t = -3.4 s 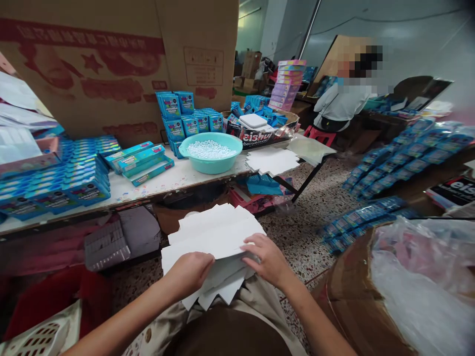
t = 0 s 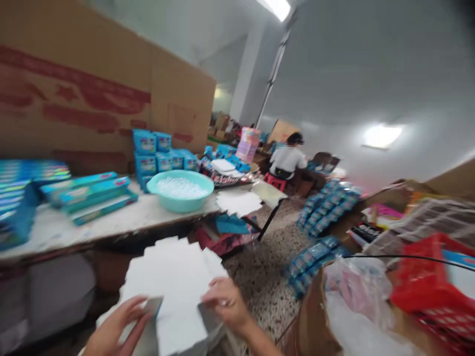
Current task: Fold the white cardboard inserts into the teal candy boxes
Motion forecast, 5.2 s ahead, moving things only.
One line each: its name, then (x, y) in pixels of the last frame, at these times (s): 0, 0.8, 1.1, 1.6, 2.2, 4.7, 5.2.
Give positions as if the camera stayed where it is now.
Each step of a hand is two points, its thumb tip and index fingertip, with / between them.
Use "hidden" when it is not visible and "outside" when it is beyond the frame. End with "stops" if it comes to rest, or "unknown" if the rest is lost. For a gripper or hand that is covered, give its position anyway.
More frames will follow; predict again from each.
white and teal cardboard box blank: (178, 292) (178, 294) (179, 291) (177, 292) (177, 280) (178, 286) (174, 303)
right hand: (200, 306)/(195, 308) (186, 319)/(181, 323) (192, 303)/(189, 307) (197, 348)/(179, 352) (191, 347)/(187, 355) (191, 329)/(192, 336) (234, 269)/(215, 277)

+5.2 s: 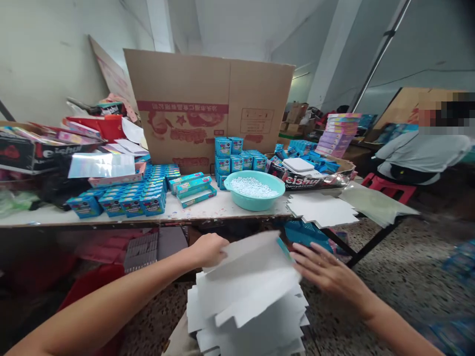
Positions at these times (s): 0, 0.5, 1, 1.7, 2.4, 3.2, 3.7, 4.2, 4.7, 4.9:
white and teal cardboard box blank: (249, 275) (239, 272) (238, 271) (243, 272) (246, 264) (252, 259) (250, 258) (250, 257) (253, 257) (252, 260)
left hand: (223, 254)/(221, 257) (213, 269)/(212, 261) (218, 291)/(222, 293) (236, 297)/(241, 298) (239, 330)/(246, 291) (243, 292)/(241, 300) (241, 291)/(251, 284) unknown
right hand: (313, 270)/(289, 270) (280, 313)/(262, 292) (262, 300)/(258, 301) (254, 298)/(252, 298) (252, 287)/(251, 291) (255, 301)/(249, 299) (254, 282)/(250, 285) (256, 298)/(255, 305) (261, 292)/(264, 294) (259, 294)/(261, 298)

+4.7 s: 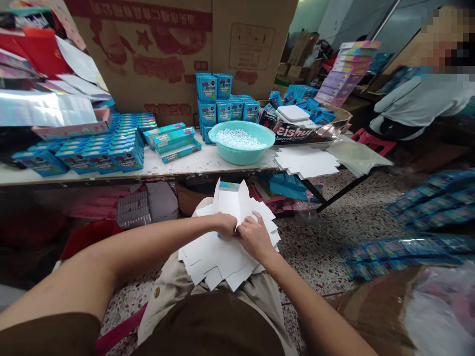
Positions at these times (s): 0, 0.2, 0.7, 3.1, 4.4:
white and teal cardboard box blank: (231, 207) (230, 209) (227, 212) (218, 228) (229, 217)
left hand: (235, 236)/(228, 235) (230, 240)/(227, 239) (203, 219)/(209, 221) (196, 217)/(194, 213) (209, 229)/(211, 230)

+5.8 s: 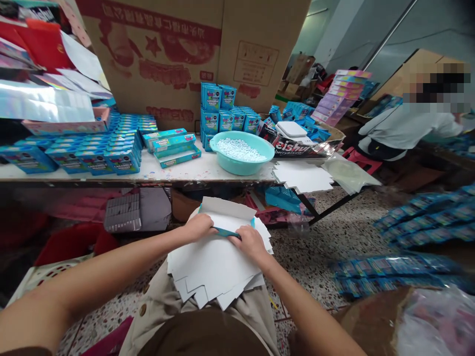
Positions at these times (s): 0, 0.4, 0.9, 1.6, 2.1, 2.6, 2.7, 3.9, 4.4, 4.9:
white and teal cardboard box blank: (227, 220) (231, 216) (209, 212) (221, 231) (222, 223) (224, 223) (224, 224) (224, 222) (206, 178) (179, 125)
left hand: (216, 231)/(209, 234) (214, 227)/(211, 221) (194, 208)/(197, 198) (200, 250)/(203, 250) (206, 229)/(208, 229) (209, 234)/(206, 235) (212, 234)/(208, 233) (217, 233)/(206, 235) (181, 180)/(180, 184) (190, 176)/(191, 169)
right hand: (231, 237)/(236, 241) (230, 234)/(236, 240) (197, 267)/(192, 251) (235, 251)/(228, 246) (233, 231)/(229, 230) (232, 243)/(233, 238) (234, 241)/(234, 240) (227, 240)/(235, 243) unknown

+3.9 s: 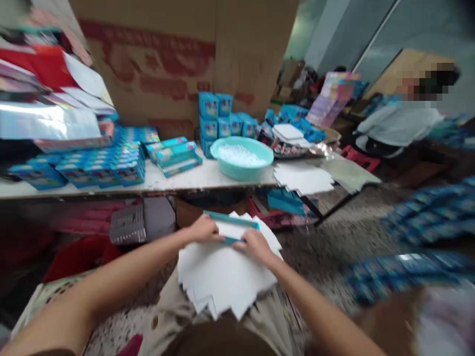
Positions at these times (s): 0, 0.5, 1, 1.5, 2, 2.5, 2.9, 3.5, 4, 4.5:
white and teal cardboard box blank: (231, 228) (211, 185) (183, 137) stops
white cardboard box blank: (226, 269) (226, 269) (226, 269) (226, 269) (239, 264) (236, 241) (233, 250) (233, 251) (233, 244) (240, 248)
left hand: (226, 240)/(215, 242) (189, 190)/(188, 193) (197, 185)/(197, 178) (207, 294)/(217, 254) (216, 249)/(214, 227) (209, 232)/(205, 232) (207, 261)/(201, 237) (208, 270)/(214, 269) (229, 263)/(232, 261) (231, 268)/(234, 268)

